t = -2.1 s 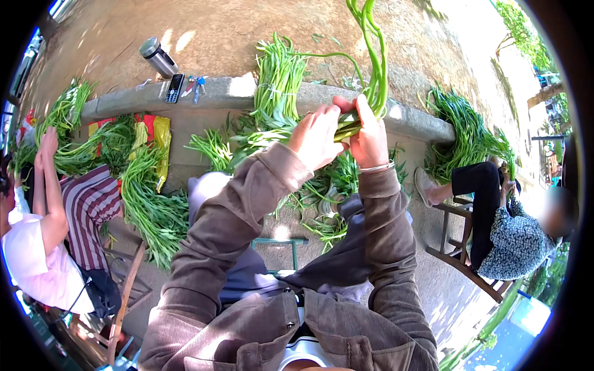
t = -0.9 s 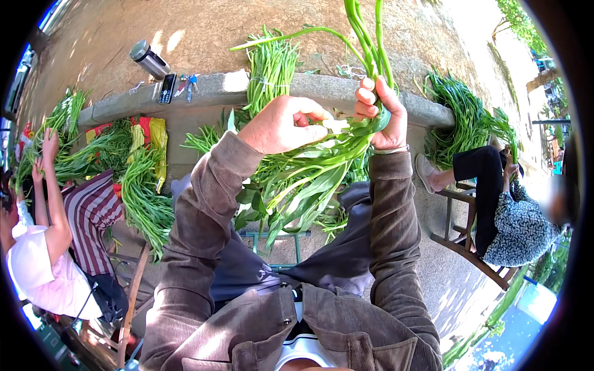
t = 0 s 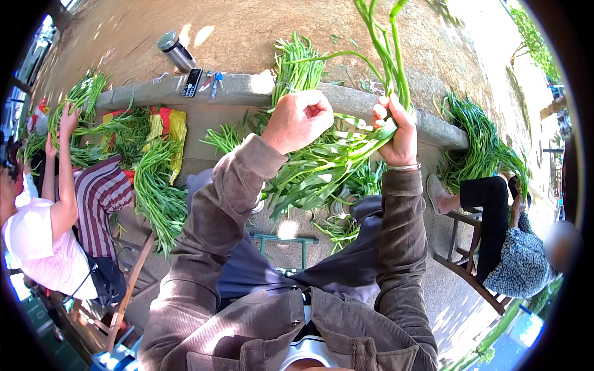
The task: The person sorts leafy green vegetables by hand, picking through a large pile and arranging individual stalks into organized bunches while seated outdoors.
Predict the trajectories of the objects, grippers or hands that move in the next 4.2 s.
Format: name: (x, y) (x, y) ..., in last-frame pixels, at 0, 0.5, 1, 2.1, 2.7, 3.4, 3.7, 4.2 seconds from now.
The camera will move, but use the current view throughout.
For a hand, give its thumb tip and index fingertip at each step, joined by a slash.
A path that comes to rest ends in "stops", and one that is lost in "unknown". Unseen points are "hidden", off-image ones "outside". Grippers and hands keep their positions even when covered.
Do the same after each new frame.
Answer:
bunch of water spinach: (379, 137) (378, 133) (381, 136) (372, 138) (378, 143) (359, 146) (360, 147) (373, 139)
left hand: (329, 115)/(327, 118) (329, 94)/(329, 100) (303, 88)/(304, 97) (339, 130)/(337, 134) (323, 200)/(320, 191) (339, 146)/(342, 140) (342, 141)/(341, 139) (318, 100)/(319, 98)
right hand: (396, 96)/(386, 100) (397, 96)/(388, 100) (402, 96)/(392, 101) (388, 98)/(379, 105) (393, 100)/(384, 107) (365, 104)/(357, 110) (371, 100)/(362, 107) (389, 99)/(379, 106)

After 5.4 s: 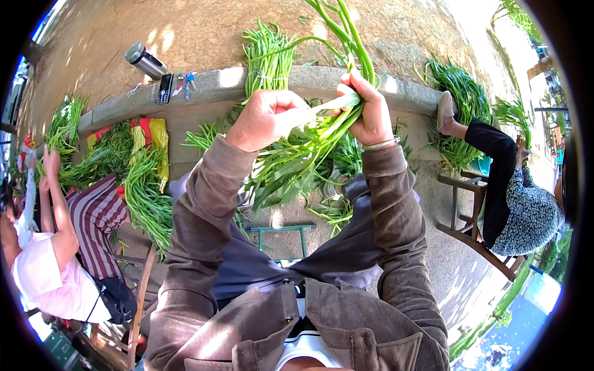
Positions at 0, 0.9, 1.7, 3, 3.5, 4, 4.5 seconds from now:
bunch of water spinach: (343, 119) (343, 117) (333, 118) (277, 121) (178, 140) (126, 221) (213, 171)
left hand: (308, 116)/(310, 119) (281, 93)/(282, 85) (309, 112)/(305, 116) (268, 60)/(281, 57) (141, 73)/(161, 54) (118, 199)/(117, 190) (217, 165)/(211, 164)
right hand: (356, 72)/(345, 81) (355, 72)/(344, 82) (332, 82)/(325, 98) (269, 154)/(280, 117) (339, 65)/(354, 54) (315, 92)/(323, 73) (320, 127)/(320, 99)

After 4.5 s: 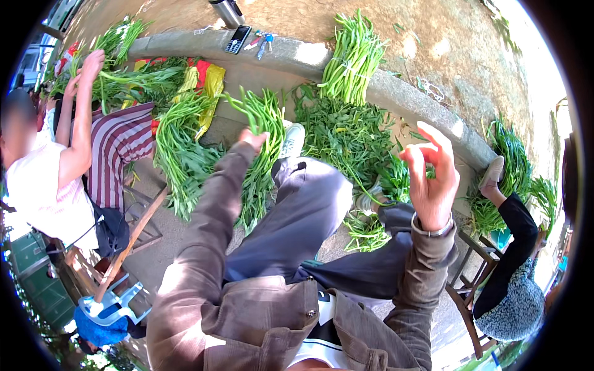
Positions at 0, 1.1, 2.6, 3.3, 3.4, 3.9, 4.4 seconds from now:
left hand: (267, 134)/(261, 131) (279, 142)/(261, 132) (383, 138)/(392, 125) (384, 142)/(385, 126) (389, 143)/(389, 126) (377, 143)/(379, 129) (368, 153)/(373, 139)
right hand: (412, 152)/(425, 126) (387, 169)/(391, 153) (394, 230)/(391, 228) (392, 191)/(386, 193) (399, 195)/(394, 192) (406, 236)/(406, 233) (385, 242)/(394, 248)

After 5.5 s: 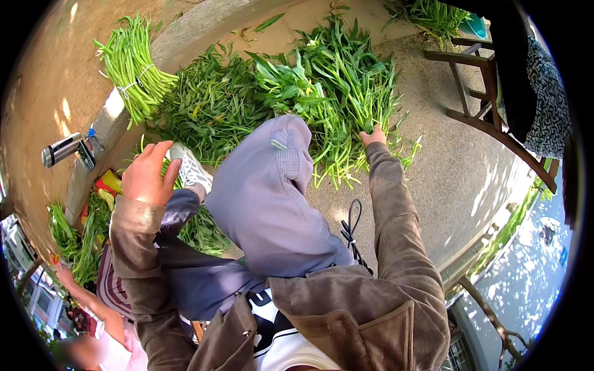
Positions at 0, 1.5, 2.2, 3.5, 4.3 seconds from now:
bunch of water spinach: (357, 100) (378, 95) (447, 89) (87, 185) (76, 158)
left hand: (176, 162)/(169, 144) (161, 158)/(153, 140) (158, 159)/(149, 138) (117, 207)/(104, 149) (104, 145)/(86, 128)
right hand: (362, 132)/(375, 127) (384, 139)/(383, 139) (440, 153)/(438, 152) (78, 188)/(64, 199) (48, 178)/(43, 129)

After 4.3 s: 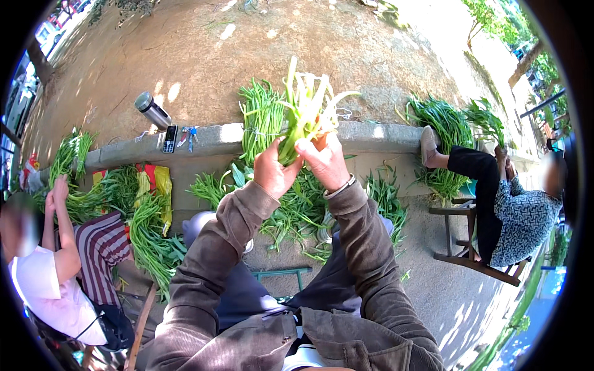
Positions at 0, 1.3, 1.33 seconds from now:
bunch of water spinach: (295, 144) (272, 160) (273, 161)
left hand: (305, 155)/(298, 138) (299, 156)/(296, 152) (298, 155)/(295, 152)
right hand: (304, 136)/(307, 116) (310, 137)/(309, 135) (315, 133)/(314, 133)

